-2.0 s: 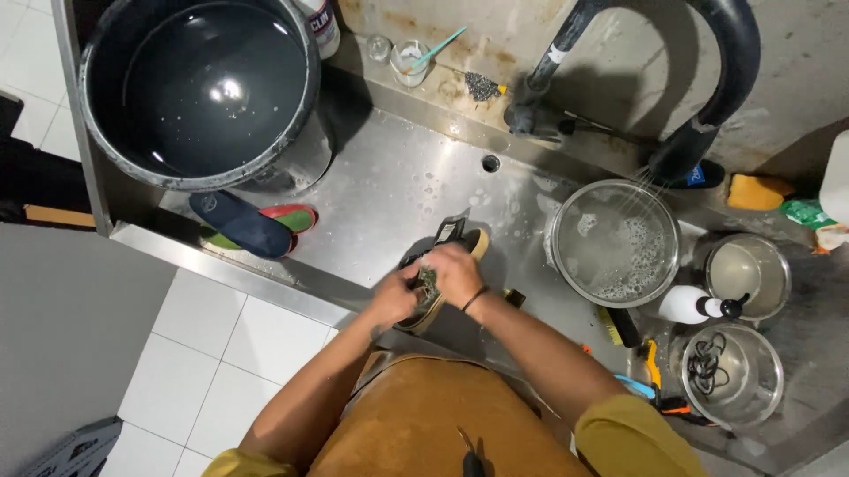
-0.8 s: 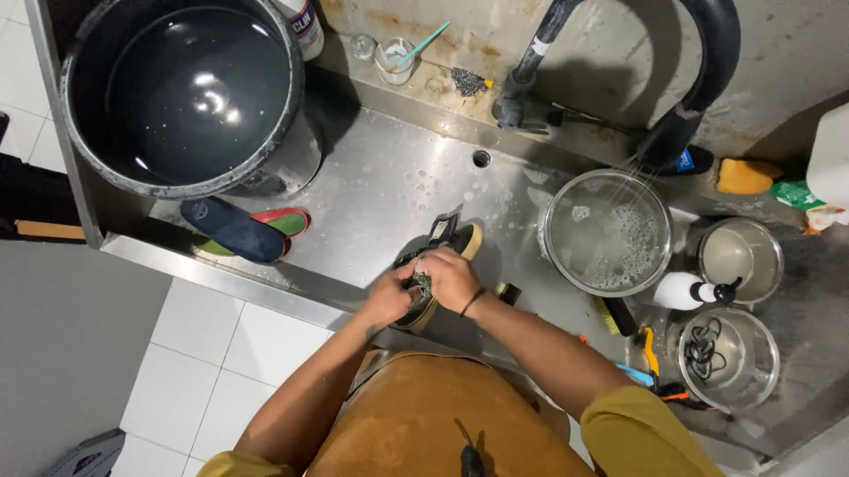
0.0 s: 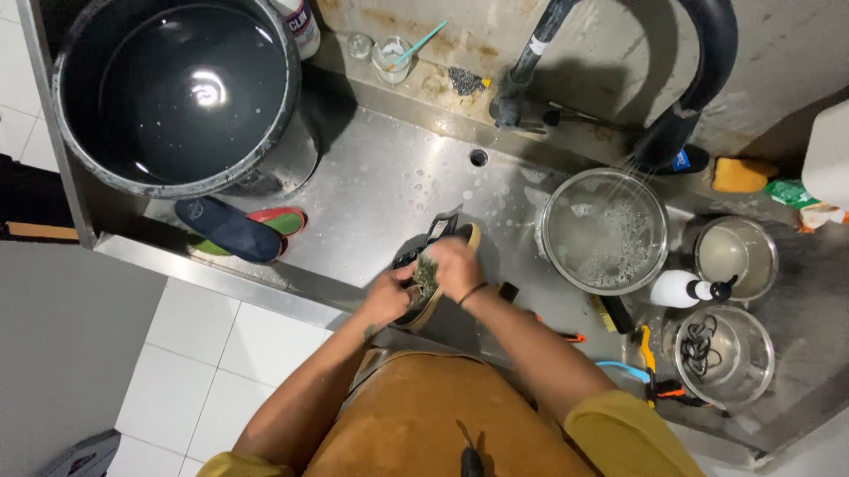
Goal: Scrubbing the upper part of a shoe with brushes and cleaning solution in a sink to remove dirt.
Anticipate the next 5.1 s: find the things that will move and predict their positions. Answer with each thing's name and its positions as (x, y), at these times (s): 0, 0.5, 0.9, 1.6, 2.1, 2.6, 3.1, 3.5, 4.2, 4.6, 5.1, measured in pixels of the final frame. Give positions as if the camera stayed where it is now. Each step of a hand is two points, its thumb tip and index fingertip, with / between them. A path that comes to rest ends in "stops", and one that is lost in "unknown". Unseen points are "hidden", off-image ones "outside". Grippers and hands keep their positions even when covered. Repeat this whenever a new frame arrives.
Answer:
olive green sneaker with tan sole: (432, 274) (431, 273) (433, 274) (430, 274) (429, 275) (430, 274) (430, 273) (430, 274) (431, 270) (440, 244) (457, 216)
small teal scrub pad: hidden hidden hidden (434, 258) (441, 253) (447, 254) (439, 259) (427, 261) (427, 264) (599, 237) hidden
left hand: (402, 269)/(410, 264) (410, 278)/(412, 268) (421, 288)/(417, 267) (419, 289)/(414, 260) (415, 288)/(411, 262) (422, 298)/(415, 267) (424, 290)/(412, 263) (424, 287)/(418, 265) (429, 285)/(422, 261) (432, 260)/(423, 244) (426, 249)/(436, 245)
right hand: (438, 257)/(431, 251) (442, 245)/(432, 241) (431, 253)/(422, 252) (435, 258)/(430, 257) (447, 256)/(442, 256) (452, 254)/(446, 251) (447, 255)/(443, 257) (431, 262)/(427, 265) (440, 263)/(433, 257) (593, 240)/(596, 226) (610, 213)/(607, 209)

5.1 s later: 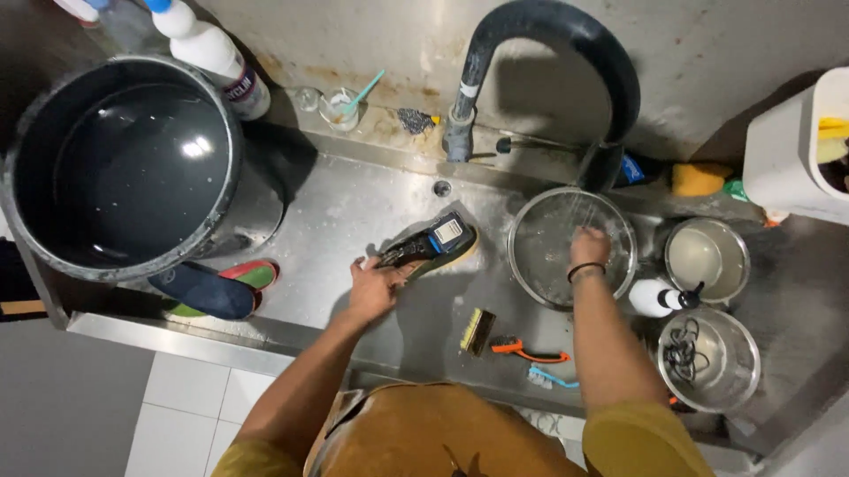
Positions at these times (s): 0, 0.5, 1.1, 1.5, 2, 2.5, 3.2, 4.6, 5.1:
olive green sneaker with tan sole: (424, 250) (410, 249) (412, 250) (412, 254) (406, 256) (402, 259) (424, 261) (366, 256) (369, 245)
left hand: (398, 287)/(408, 282) (451, 266)/(456, 225) (429, 264)/(424, 241) (445, 264)/(431, 238) (426, 250)/(426, 244) (369, 286)/(356, 245) (424, 292)/(416, 238) (361, 273)/(396, 289) (324, 261)/(331, 274)
right hand: (575, 230)/(573, 225) (560, 240)/(559, 230) (502, 232)/(500, 223) (520, 232)/(527, 222) (417, 175)/(419, 162) (389, 265)/(373, 253) (454, 250)/(456, 259) (590, 141)/(595, 156) (604, 160)/(606, 143)

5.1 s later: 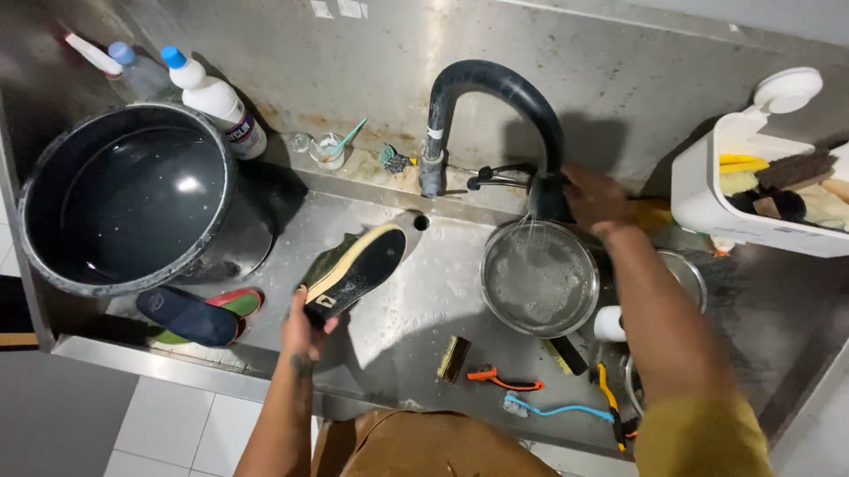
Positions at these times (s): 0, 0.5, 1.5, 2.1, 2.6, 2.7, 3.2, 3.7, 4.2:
olive green sneaker with tan sole: (352, 272) (371, 294) (379, 273) (376, 269) (340, 294) (342, 296) (353, 301) (357, 312) (358, 313)
white pump bottle with black top: (610, 323) (617, 319) (412, 343) (440, 332) (632, 323) (616, 325) (611, 329) stops
blue long-handled brush: (554, 409) (554, 409) (554, 409) (554, 409) (554, 409) (554, 409) (540, 405) (472, 384) (516, 291)
left hand: (308, 285)/(315, 299) (362, 341)/(334, 317) (356, 299)/(368, 292) (350, 293)/(349, 283) (326, 317)/(327, 323) (331, 318)/(330, 324) (353, 327)/(357, 336) (360, 332)/(339, 333) (352, 335)/(350, 326)
right hand: (559, 191)/(561, 177) (612, 323)/(659, 296) (402, 305)/(405, 270) (427, 310)/(435, 269) (650, 320)/(684, 303) (635, 321)/(662, 302) (575, 410)/(565, 396) (510, 383)/(498, 381) (553, 316)/(552, 290)

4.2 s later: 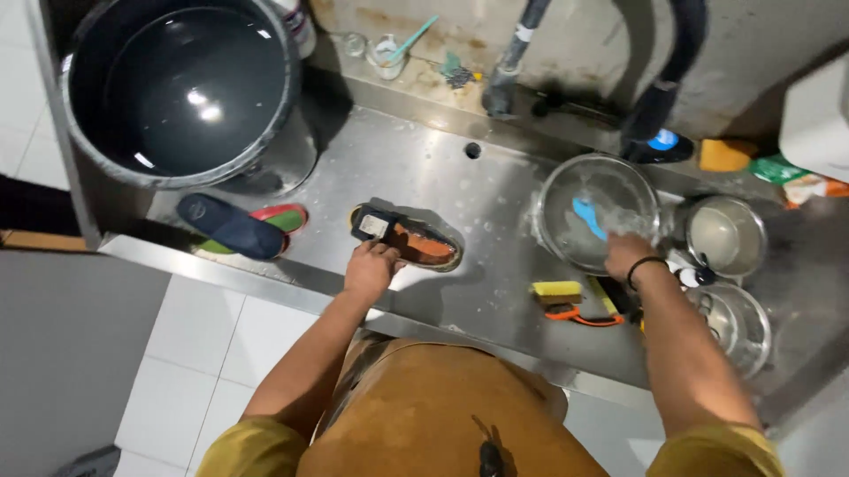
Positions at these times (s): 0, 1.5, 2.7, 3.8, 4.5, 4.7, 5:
olive green sneaker with tan sole: (406, 238) (408, 227) (429, 235) (384, 201) stops
blue long-handled brush: (593, 223) (381, 212) (420, 197) (458, 219) (382, 221) stops
left hand: (399, 260)/(397, 251) (363, 238)/(375, 201) (407, 250)/(407, 253) (381, 217)/(381, 183) (375, 212)/(372, 181) (374, 225)/(375, 193) (370, 219)/(374, 184)
right hand: (609, 257)/(609, 231) (422, 243)/(417, 244) (430, 248)/(435, 237) (488, 247)/(482, 234) (435, 224)/(429, 221) (404, 246)/(404, 247) (416, 239)/(410, 238)

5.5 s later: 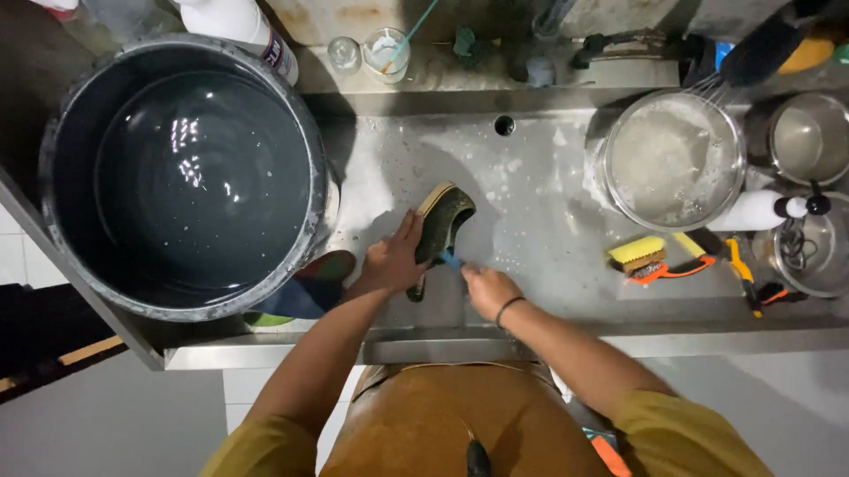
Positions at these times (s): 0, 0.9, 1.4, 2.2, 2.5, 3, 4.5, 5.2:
olive green sneaker with tan sole: (435, 232) (423, 222) (431, 218) (429, 221) (424, 221) stops
blue long-handled brush: (454, 261) (439, 266) (454, 237) (453, 220) (444, 224) (455, 214) (441, 215) (443, 236)
left hand: (425, 263)/(417, 213) (415, 238)/(403, 215) (429, 251)/(409, 216) (431, 249)/(409, 215) (422, 241)/(403, 213) (431, 247)/(409, 217) (420, 236)/(399, 212) (423, 244)/(404, 211)
right hand: (474, 278)/(469, 272) (467, 278)/(464, 282) (471, 255)/(466, 260) (463, 235)/(461, 242) (456, 246)/(457, 248) (483, 240)/(480, 241) (459, 238)/(458, 241) (468, 252)/(462, 251)

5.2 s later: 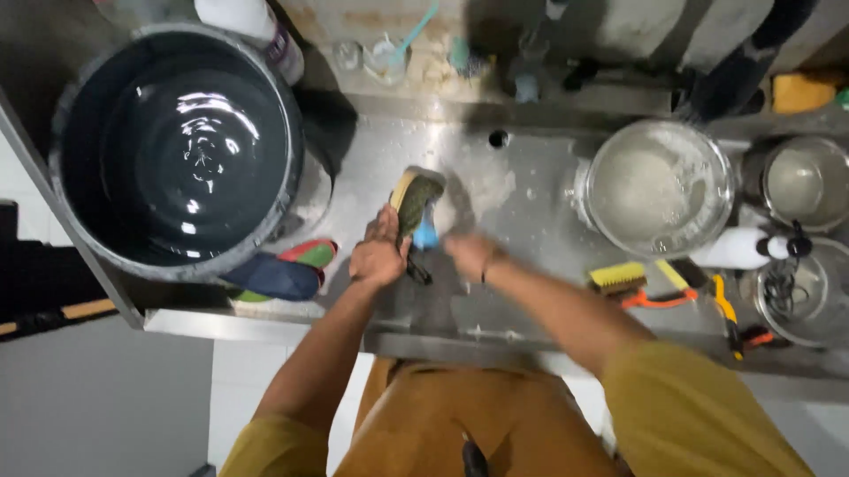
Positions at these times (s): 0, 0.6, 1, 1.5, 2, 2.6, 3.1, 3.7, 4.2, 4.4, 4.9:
olive green sneaker with tan sole: (410, 213) (411, 213) (414, 216) (413, 226) (409, 200) (489, 200) (498, 193) (486, 186) (506, 192) (504, 198) (501, 176)
blue long-handled brush: (428, 236) (443, 201) (432, 254) (593, 175) (626, 196) (492, 222) (514, 213) (490, 237) (480, 221) (471, 229) (480, 212)
left hand: (408, 241)/(393, 207) (417, 246)/(399, 211) (417, 243)/(398, 209) (413, 289)/(369, 235) (395, 201)/(372, 175) (503, 195)/(497, 160) (517, 185)/(516, 151) (495, 181)/(481, 146) (514, 172)/(504, 143) (516, 176)/(505, 148) (504, 189)/(495, 162)
right hand: (451, 254)/(447, 253) (467, 243)/(464, 234) (456, 266)/(450, 261) (608, 226)/(599, 209) (641, 217)/(635, 210) (518, 255)/(508, 240) (522, 226)/(516, 218) (493, 237)/(488, 236) (493, 228)/(488, 227) (494, 223)/(489, 217) (499, 235)/(505, 234)

